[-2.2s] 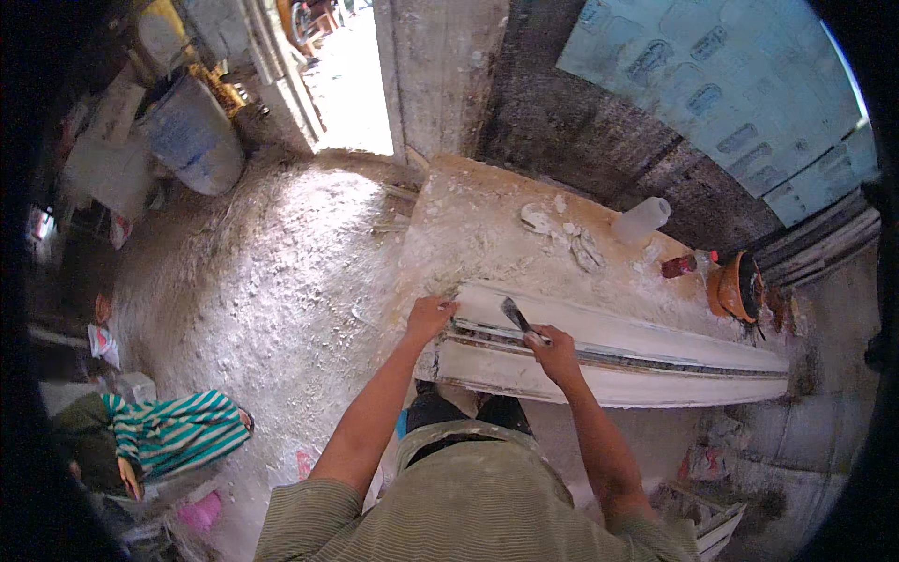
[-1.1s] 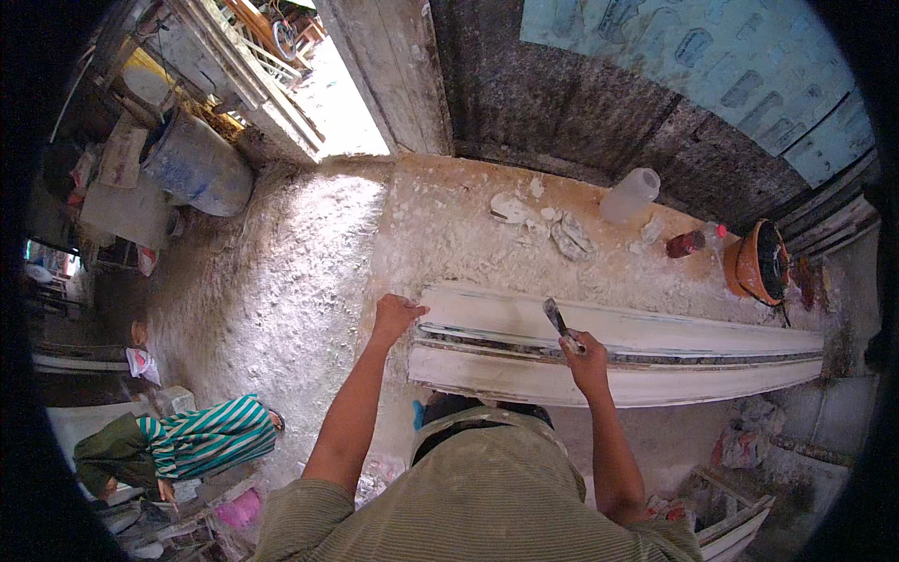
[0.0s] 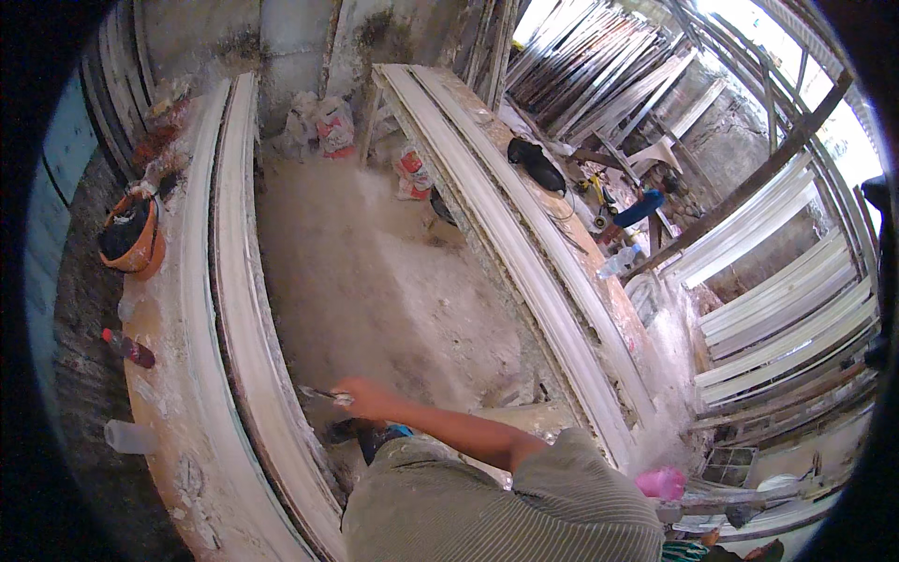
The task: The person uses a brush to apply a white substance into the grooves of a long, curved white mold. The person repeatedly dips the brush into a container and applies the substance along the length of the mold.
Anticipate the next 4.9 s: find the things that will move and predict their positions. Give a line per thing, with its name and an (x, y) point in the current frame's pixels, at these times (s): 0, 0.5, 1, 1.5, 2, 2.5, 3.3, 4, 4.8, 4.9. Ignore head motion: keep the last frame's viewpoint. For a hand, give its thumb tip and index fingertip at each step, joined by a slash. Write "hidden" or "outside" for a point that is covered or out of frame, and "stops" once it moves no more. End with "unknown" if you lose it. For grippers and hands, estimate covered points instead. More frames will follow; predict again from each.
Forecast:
small metal scraper: (324, 395) (277, 407) (273, 413) (276, 447) (272, 466) (276, 488) (271, 525) outside (272, 530) (261, 517)
left hand: (267, 528)/(269, 528) (264, 524)/(264, 524) outside/(280, 561) outside outside outside outside (337, 532)/(320, 554) (335, 535)/(320, 551) (325, 539)/(317, 550)
right hand: (337, 405)/(332, 393) (295, 417)/(286, 407) (295, 418)/(283, 409) (290, 446)/(280, 440) (286, 464)/(277, 459) (289, 484)/(278, 480) (265, 504)/(264, 517) (296, 548)/(299, 558) (275, 526)/(269, 522) (266, 514)/(260, 510)

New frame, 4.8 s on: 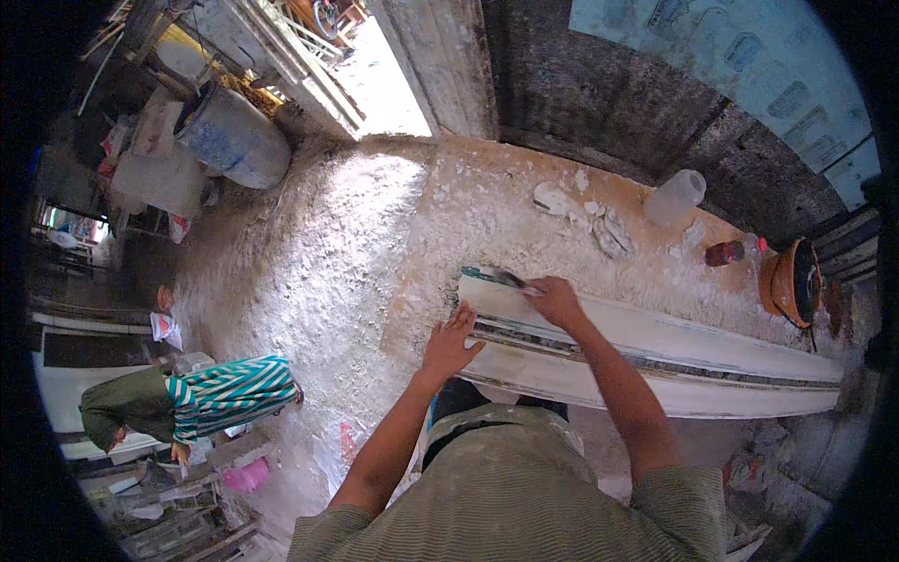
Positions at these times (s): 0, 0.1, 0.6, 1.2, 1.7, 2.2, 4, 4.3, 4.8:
small metal scraper: (520, 284) (540, 287) (447, 290) (467, 304) (488, 282) (514, 284) (618, 307) (474, 268) (501, 277)
left hand: (481, 345)/(472, 311) (486, 339)/(475, 310) (454, 304)/(456, 296) (465, 324)/(464, 309) (470, 285)/(475, 276) (497, 288)/(501, 282) (606, 308)/(609, 296) (463, 274)/(463, 264) (496, 285)/(494, 274)
right hand: (524, 295)/(528, 286) (541, 299)/(545, 290) (495, 318)/(497, 295) (550, 343)/(550, 325) (633, 427)/(645, 418) (551, 458)/(565, 453) (585, 469)/(596, 463) (564, 441)/(576, 434) (544, 428)/(555, 418)

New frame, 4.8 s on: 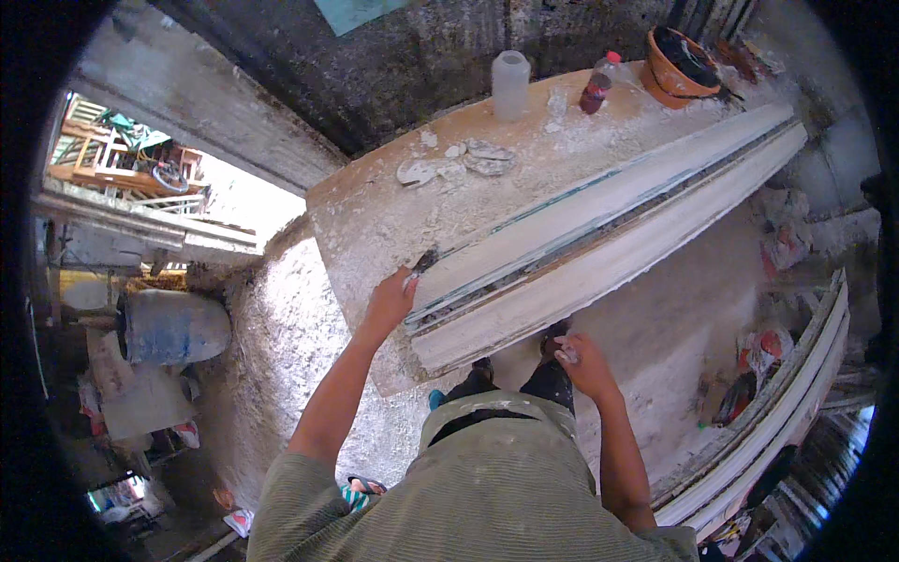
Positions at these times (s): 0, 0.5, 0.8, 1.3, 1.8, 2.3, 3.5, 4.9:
small metal scraper: (420, 267) (516, 215) (567, 187) (563, 195) (663, 152) (676, 152) (633, 168) (761, 104)
left hand: (421, 276)/(414, 269) (514, 227)/(504, 219) (565, 200)/(553, 192) (561, 205)/(559, 195) (655, 158)/(651, 152) (664, 160)/(669, 152) (642, 175)/(626, 168) (761, 107)/(758, 104)
right hand: (559, 357)/(561, 342) (622, 331)/(623, 317) (678, 315)/(679, 304) (696, 335)/(699, 325) (721, 282)/(722, 274) (718, 268)/(717, 259) (729, 241)/(727, 229) (802, 208)/(800, 207)

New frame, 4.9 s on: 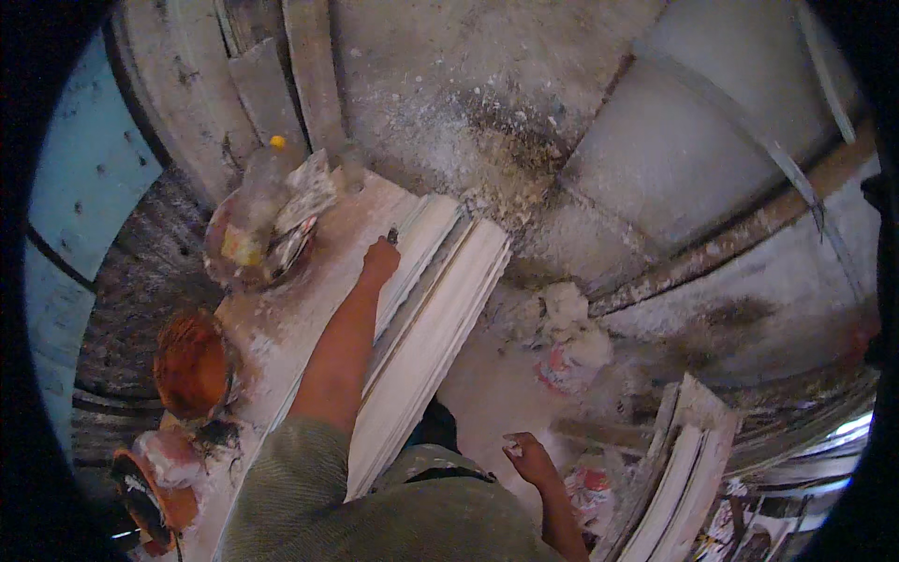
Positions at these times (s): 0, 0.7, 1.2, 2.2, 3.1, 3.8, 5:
small metal scraper: (392, 239) (392, 256) (407, 241) (348, 323) (293, 416) (251, 482) (218, 534)
left hand: (391, 250)/(387, 243) (389, 272)/(387, 260) (408, 253)/(403, 245) (357, 390)/(331, 402) (365, 379)/(335, 397) (272, 544)/(259, 561) (273, 547)/(257, 558)
right hand: (505, 451)/(508, 438) (533, 329)/(527, 317) (525, 264)/(516, 257) (370, 312)/(351, 312) (311, 397)/(297, 402) (264, 478)/(255, 466) (225, 536)/(221, 525)

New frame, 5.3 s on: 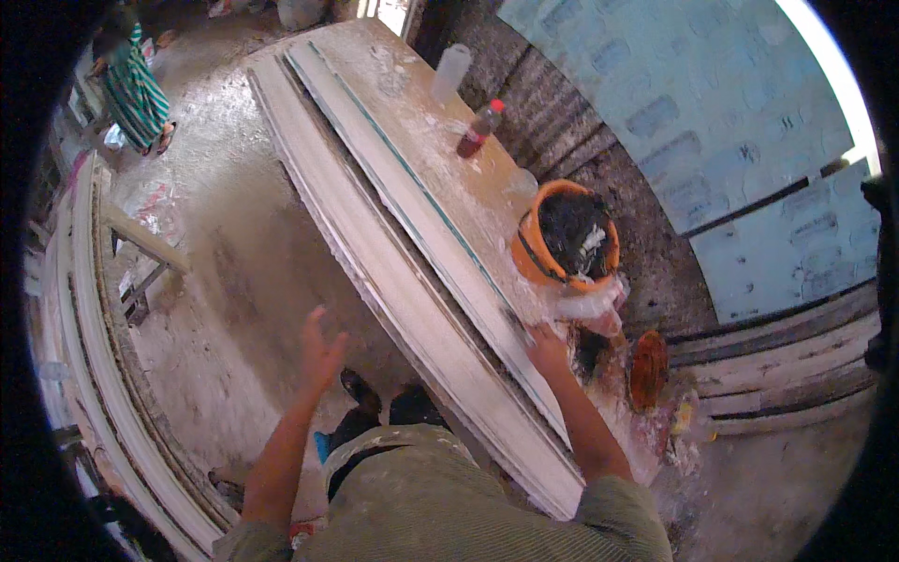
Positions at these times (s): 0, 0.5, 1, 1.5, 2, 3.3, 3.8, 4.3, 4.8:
small metal scraper: (520, 327) (436, 210) (384, 189) (339, 121) (307, 81) (308, 87) (365, 163) (441, 257) (492, 317)
left hand: (344, 339)/(323, 311) (299, 307)/(290, 289) (221, 316)/(221, 315) (228, 220)/(230, 221) (204, 138)/(206, 142) (300, 82)/(309, 87) (355, 155)/(359, 159) (428, 246)/(424, 244) (486, 313)/(483, 306)
right hand: (527, 345)/(523, 321) (445, 229)/(441, 214) (392, 201)/(388, 187) (345, 129)/(342, 123) (307, 89)/(313, 88) (303, 246)/(308, 260) (244, 251)/(249, 267) (196, 331)/(199, 335) (211, 342)/(213, 344)

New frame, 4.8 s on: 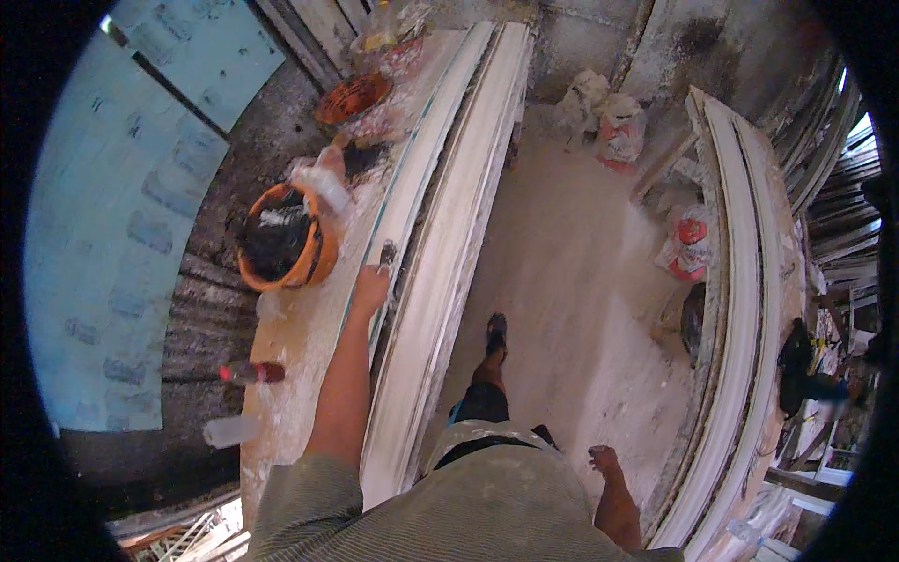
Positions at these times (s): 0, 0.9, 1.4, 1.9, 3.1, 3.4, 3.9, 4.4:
small metal scraper: (386, 259) (460, 81) (480, 46) (477, 61) (497, 11) (494, 31) (469, 89) (456, 105)
left hand: (386, 265)/(382, 272) (461, 83)/(454, 91) (484, 51)/(477, 57) (480, 59)/(477, 67) (507, 18)/(499, 17) (492, 96)/(478, 103) (497, 112)/(487, 138) (507, 104)/(492, 123)
right hand: (589, 451)/(589, 448) (620, 278)/(627, 280) (625, 147)/(636, 146) (617, 130)/(625, 129) (497, 13)/(493, 17) (506, 25)/(494, 27) (472, 80)/(467, 85) (458, 99)/(451, 105)

